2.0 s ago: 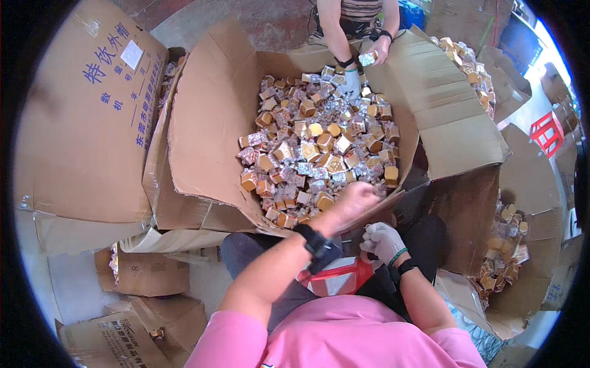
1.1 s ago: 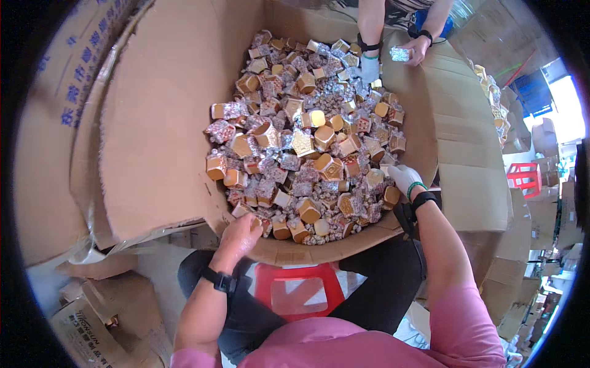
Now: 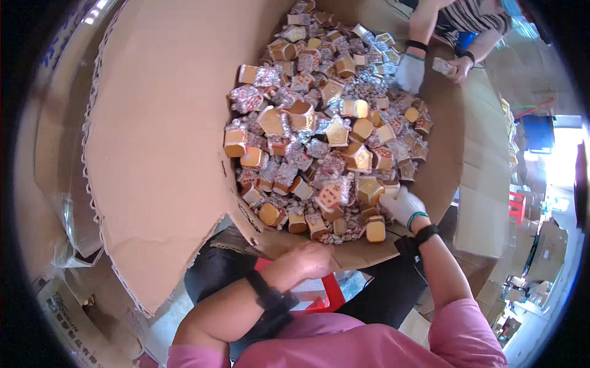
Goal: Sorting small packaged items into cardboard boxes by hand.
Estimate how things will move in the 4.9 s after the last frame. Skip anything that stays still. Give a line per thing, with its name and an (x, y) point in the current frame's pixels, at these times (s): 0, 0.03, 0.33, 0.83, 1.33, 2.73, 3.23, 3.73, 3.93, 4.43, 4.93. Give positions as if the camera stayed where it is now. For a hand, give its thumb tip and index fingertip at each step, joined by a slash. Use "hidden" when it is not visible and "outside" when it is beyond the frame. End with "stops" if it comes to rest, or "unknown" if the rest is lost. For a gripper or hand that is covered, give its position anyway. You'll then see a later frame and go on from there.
left hand: (332, 266)/(324, 254) (334, 269)/(324, 257) (334, 282)/(327, 263) (331, 282)/(328, 267) (340, 271)/(344, 256) (337, 281)/(339, 262) (335, 283)/(336, 264) (341, 277)/(341, 260) stops
right hand: (386, 193)/(388, 185) (382, 195)/(391, 182) (298, 211)/(295, 203) (318, 229)/(323, 221) (255, 198)/(251, 191) (317, 234)/(315, 226) (286, 115)/(288, 114) (289, 159)/(307, 155) (297, 162)/(305, 159) (251, 132)/(256, 123) (264, 179)/(271, 171)

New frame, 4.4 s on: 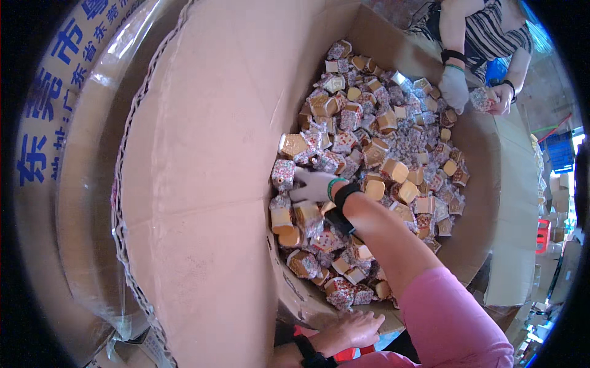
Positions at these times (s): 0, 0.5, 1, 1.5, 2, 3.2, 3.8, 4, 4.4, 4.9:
left hand: (375, 337)/(377, 319) (372, 338)/(375, 318) (365, 335)/(363, 322) (372, 330)/(369, 315) (375, 340)/(374, 317) (372, 338)/(374, 313) (371, 337)/(371, 316) (374, 337)/(374, 317) (380, 338)/(378, 319) (377, 331)/(377, 310)
right hand: (292, 197)/(296, 184) (309, 252)/(313, 239) (296, 118)/(300, 121) (307, 206)/(326, 200) (397, 165)/(387, 170) (433, 206)/(429, 204) (428, 244)/(434, 236) (432, 224)/(437, 211) (379, 166)/(390, 149) (400, 226)/(408, 206)

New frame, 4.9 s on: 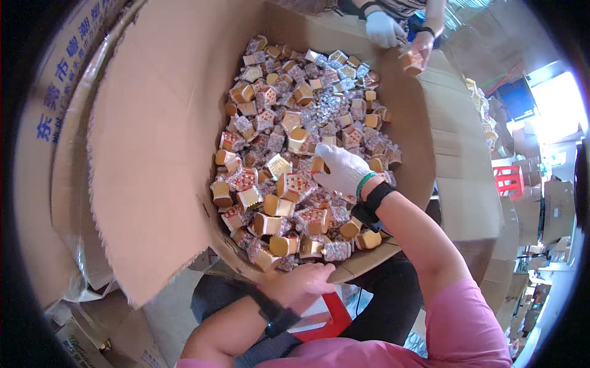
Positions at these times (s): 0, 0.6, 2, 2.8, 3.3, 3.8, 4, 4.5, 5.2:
gingerbread house ornament: (319, 166) (505, 191) (344, 288) (313, 302) (294, 272) (258, 249) (262, 256) (272, 275) (288, 303)
left hand: (334, 288)/(331, 269) (313, 270)/(302, 260) (347, 304)/(344, 272) (296, 283)/(300, 281) (283, 264)/(299, 258) (242, 224)/(249, 222) (250, 221)/(257, 206) (245, 217)/(246, 207) (305, 284)/(313, 262)
right hand: (318, 174)/(322, 155) (501, 203)/(507, 183) (370, 282)/(356, 274) (336, 305)/(331, 314) (346, 283)/(344, 299) (359, 277)/(361, 270) (359, 279)/(359, 273) (367, 274)/(361, 276) (359, 271)/(346, 285)

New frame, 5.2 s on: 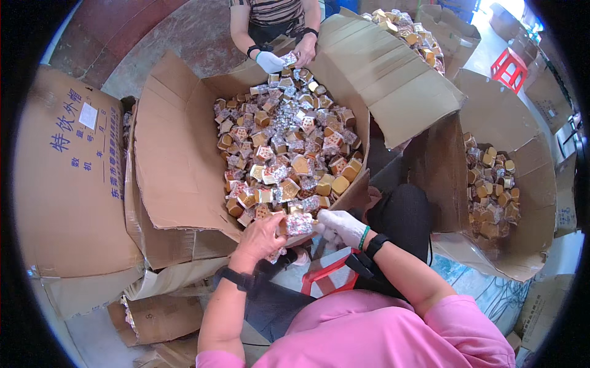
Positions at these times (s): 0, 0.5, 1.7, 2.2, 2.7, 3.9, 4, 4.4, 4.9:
gingerbread house ornament: (275, 253) (296, 261) hidden hidden hidden hidden hidden hidden hidden
gingerbread house ornament: (297, 224) (309, 228) hidden hidden hidden hidden hidden hidden hidden
left hand: (282, 235)/(282, 216) (312, 243)/(303, 223) (404, 196)/(408, 194) (109, 173)/(123, 168) (170, 74)/(181, 77) (268, 222)/(262, 214) (264, 224)/(256, 212) (277, 234)/(273, 214) (272, 229)/(279, 215)
right hand: (320, 211)/(321, 228) (325, 215)/(332, 230) (343, 219)/(340, 217) (344, 215)/(344, 217) (336, 218)/(338, 222) (330, 226)/(329, 230) (329, 228)/(328, 232) stops

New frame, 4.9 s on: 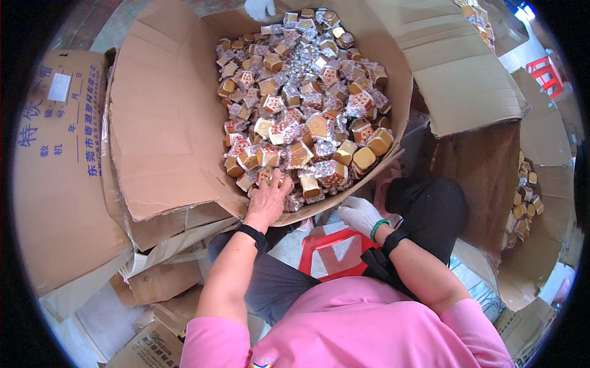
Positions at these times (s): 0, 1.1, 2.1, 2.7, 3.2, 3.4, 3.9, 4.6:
gingerbread house ornament: hidden (299, 256) (311, 270) hidden hidden hidden hidden hidden
gingerbread house ornament: (284, 184) (305, 203) (314, 212) (311, 178) (306, 184) (290, 182) (264, 185) (265, 189)
left hand: (276, 196)/(285, 180) (284, 212)/(294, 188) (296, 215)/(303, 198) (292, 154)/(312, 162) (289, 166)/(308, 169) (266, 172)/(287, 171) (242, 176)/(261, 175) (246, 182)/(262, 180)
right hand: (343, 210)/(340, 212) (329, 215)/(332, 198) (329, 213)/(332, 223) (328, 185)/(338, 194) (340, 192)/(345, 193) (368, 172)/(372, 187) (367, 193)/(370, 202) (322, 251)/(327, 254)

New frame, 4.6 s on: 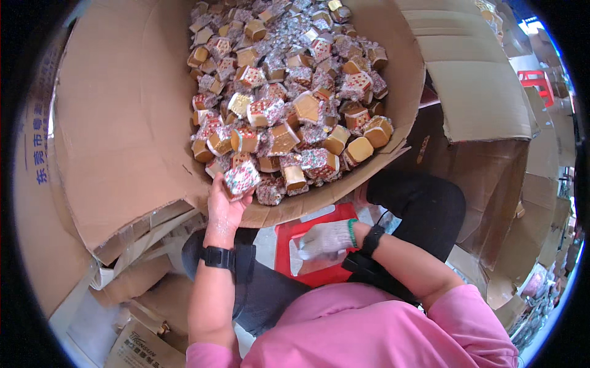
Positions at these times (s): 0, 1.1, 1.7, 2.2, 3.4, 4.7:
gingerbread house ornament: hidden hidden hidden hidden (313, 239) (302, 244)
gingerbread house ornament: (241, 179) (265, 202) (275, 206) (279, 195) (286, 269) (287, 282)
left hand: (218, 172)/(237, 168) (238, 193)/(252, 188) (249, 193)/(267, 192) (252, 181)/(269, 180) (272, 232)/(301, 230) (274, 250)/(293, 240)
right hand: (308, 252)/(312, 254) (310, 216)/(310, 205) (304, 230)/(304, 222) (312, 238)/(311, 230) (318, 270)/(309, 245) (338, 237)/(335, 229)

